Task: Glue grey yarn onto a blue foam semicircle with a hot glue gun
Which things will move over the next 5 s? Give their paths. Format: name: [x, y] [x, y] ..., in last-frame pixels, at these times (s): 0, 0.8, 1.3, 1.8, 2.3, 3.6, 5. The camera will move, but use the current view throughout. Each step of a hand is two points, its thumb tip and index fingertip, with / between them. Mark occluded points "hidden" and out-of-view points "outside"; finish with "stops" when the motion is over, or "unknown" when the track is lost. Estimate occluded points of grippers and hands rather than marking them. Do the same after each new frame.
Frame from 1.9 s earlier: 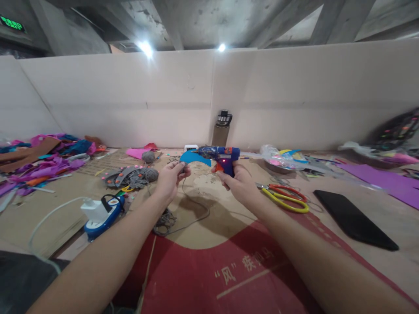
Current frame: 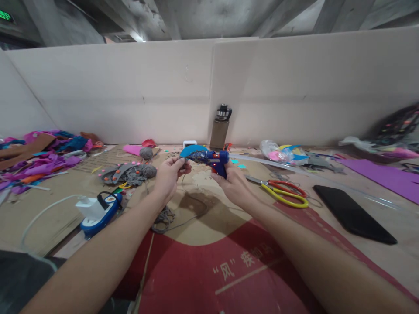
blue foam semicircle: [192, 150] [188, 145] [199, 150] [212, 155] [219, 154] [190, 160] [192, 153]
blue hot glue gun: [215, 159] [220, 161] [211, 175] stops
loose grey yarn: [163, 218] [163, 217] [166, 219] [170, 220] [173, 219] [173, 220] [169, 221]
left hand: [187, 158]/[187, 161] [179, 154]/[178, 155] unknown
right hand: [213, 173]/[212, 165] [214, 174]/[216, 171] [212, 172]/[215, 171] [207, 164]/[210, 169] [212, 161]/[210, 165] [209, 171]/[205, 172] [212, 169]/[211, 165]

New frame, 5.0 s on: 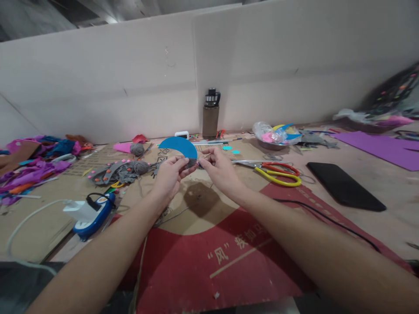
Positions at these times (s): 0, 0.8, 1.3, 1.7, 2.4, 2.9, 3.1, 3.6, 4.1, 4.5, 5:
blue foam semicircle: [179, 145] [146, 136] [147, 136] [154, 137] [157, 137] [159, 138] [159, 137] [160, 137] [158, 136] [156, 136] [153, 137]
blue hot glue gun: [200, 166] [200, 166] [210, 167] [212, 166] [211, 138] [203, 141] [200, 145] [199, 147] [201, 147] [201, 145] [207, 150]
left hand: [190, 157]/[185, 160] [158, 144]/[159, 143] [160, 144]/[160, 145] [168, 148]/[167, 148] [170, 148]/[168, 151] [173, 150]/[170, 152] [174, 150]/[171, 152] [176, 151]/[173, 154] [173, 149]/[169, 153] [171, 149]/[167, 152] [168, 149]/[166, 151]
right hand: [200, 158]/[200, 155] [194, 179]/[200, 185] [217, 157]/[215, 162] [214, 174]/[217, 170] [208, 148]/[210, 145] [204, 156]/[202, 144] [203, 159]/[199, 145] [201, 161]/[198, 147] [203, 160]/[200, 147] [204, 159]/[201, 144] [207, 160]/[207, 156]

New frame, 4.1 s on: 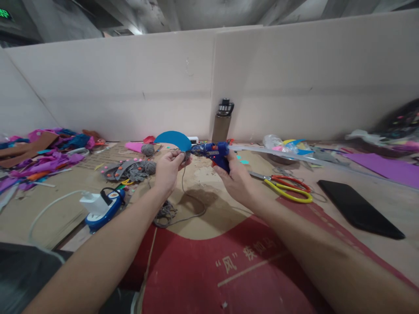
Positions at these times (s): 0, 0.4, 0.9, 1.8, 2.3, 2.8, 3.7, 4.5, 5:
blue foam semicircle: [174, 139] [173, 138] [170, 139] [190, 142] [192, 142] [199, 145] [218, 152] [214, 149] [200, 143]
blue hot glue gun: [217, 153] [218, 151] [220, 156] [211, 171] stops
left hand: [187, 152]/[183, 155] [185, 151]/[181, 154] [182, 152]/[179, 153] [197, 158]/[196, 159] [202, 159]/[200, 159] [205, 162]/[204, 162] [208, 164]/[208, 164] [199, 158]/[198, 160] [187, 153]/[186, 155]
right hand: [217, 165]/[214, 153] [217, 164]/[215, 150] [218, 166]/[218, 163] [207, 161]/[213, 164] [211, 159]/[214, 164] [210, 163]/[214, 165] [211, 165]/[211, 168] [209, 169]/[208, 168] [212, 164]/[213, 171]

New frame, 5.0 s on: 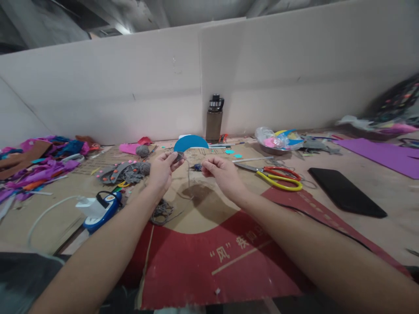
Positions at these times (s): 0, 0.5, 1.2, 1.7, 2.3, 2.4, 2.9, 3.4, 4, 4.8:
blue foam semicircle: [191, 141] [195, 144] [201, 152] [206, 154] [184, 143] [183, 141] [201, 143] [186, 136] [179, 139] [185, 144]
blue hot glue gun: [198, 167] [198, 167] [198, 167] [198, 167] [198, 167] [198, 167] [198, 167] [209, 167] [208, 160] [205, 150]
left hand: [179, 152]/[178, 154] [182, 153]/[182, 157] [191, 158]/[191, 161] [194, 159]/[193, 162] [174, 151]/[172, 154] [173, 151]/[172, 152] [187, 153]/[186, 155] [175, 150]/[174, 150] [169, 151]/[169, 152] [179, 153]/[178, 155]
right hand: [203, 161]/[205, 168] [205, 153]/[209, 165] [215, 151]/[214, 144] [218, 147]/[219, 154] [236, 135]/[235, 158] [203, 162]/[221, 176] [188, 177]/[188, 170] [211, 168]/[218, 167] unknown

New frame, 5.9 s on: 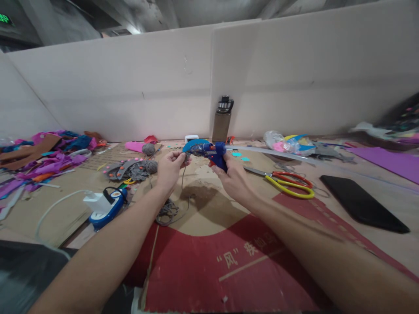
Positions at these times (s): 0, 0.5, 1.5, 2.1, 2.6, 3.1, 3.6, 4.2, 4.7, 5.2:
blue foam semicircle: [195, 143] [193, 142] [194, 140] [209, 151] [214, 147] [218, 147] [220, 147] [206, 151] [190, 145] [193, 140]
blue hot glue gun: [215, 153] [216, 152] [218, 155] [220, 164] stops
left hand: [187, 152]/[186, 154] [185, 151]/[185, 153] [183, 149]/[183, 150] [195, 157]/[195, 156] [200, 156]/[200, 157] [202, 156]/[201, 157] [203, 157]/[203, 158] [212, 165]/[210, 161] [205, 160]/[202, 162] [200, 157]/[199, 157]
right hand: [214, 165]/[210, 155] [215, 165]/[212, 154] [215, 166]/[215, 163] [198, 165]/[201, 161] [209, 156]/[210, 160] [210, 156]/[210, 159] [210, 158]/[211, 159] [208, 159]/[206, 161] [211, 164]/[209, 164] [210, 165]/[210, 168]

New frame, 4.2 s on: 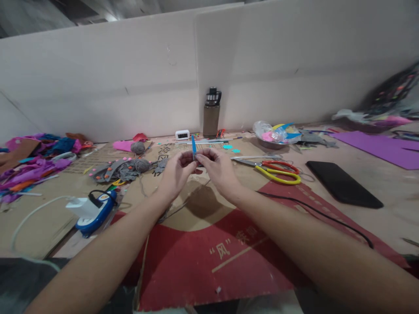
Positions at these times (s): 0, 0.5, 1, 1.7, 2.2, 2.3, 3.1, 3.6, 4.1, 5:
blue foam semicircle: [194, 146] [177, 141] [180, 136] [168, 136] [151, 133] [149, 132] [159, 133] [162, 135] [165, 135] [168, 134]
blue hot glue gun: [209, 158] [209, 158] [209, 158] [209, 158] [209, 158] [209, 158] [217, 144] [206, 139] [202, 146] [201, 148]
loose grey yarn: [164, 213] [164, 211] [161, 210] [158, 207] [161, 204] stops
left hand: [201, 160]/[199, 156] [193, 156]/[191, 158] [189, 153]/[187, 153] [177, 150]/[176, 150] [161, 145]/[161, 146] [159, 144]/[159, 146] [168, 147]/[167, 148] [171, 148]/[169, 151] [175, 149]/[173, 152] [176, 149]/[174, 153]
right hand: [197, 154]/[195, 156] [199, 159]/[198, 160] [199, 160]/[199, 163] [196, 167]/[194, 170] [193, 175]/[194, 185] [198, 164]/[198, 175] [216, 158]/[216, 155] [206, 152]/[205, 152] [201, 158]/[198, 151] [201, 160]/[200, 157]

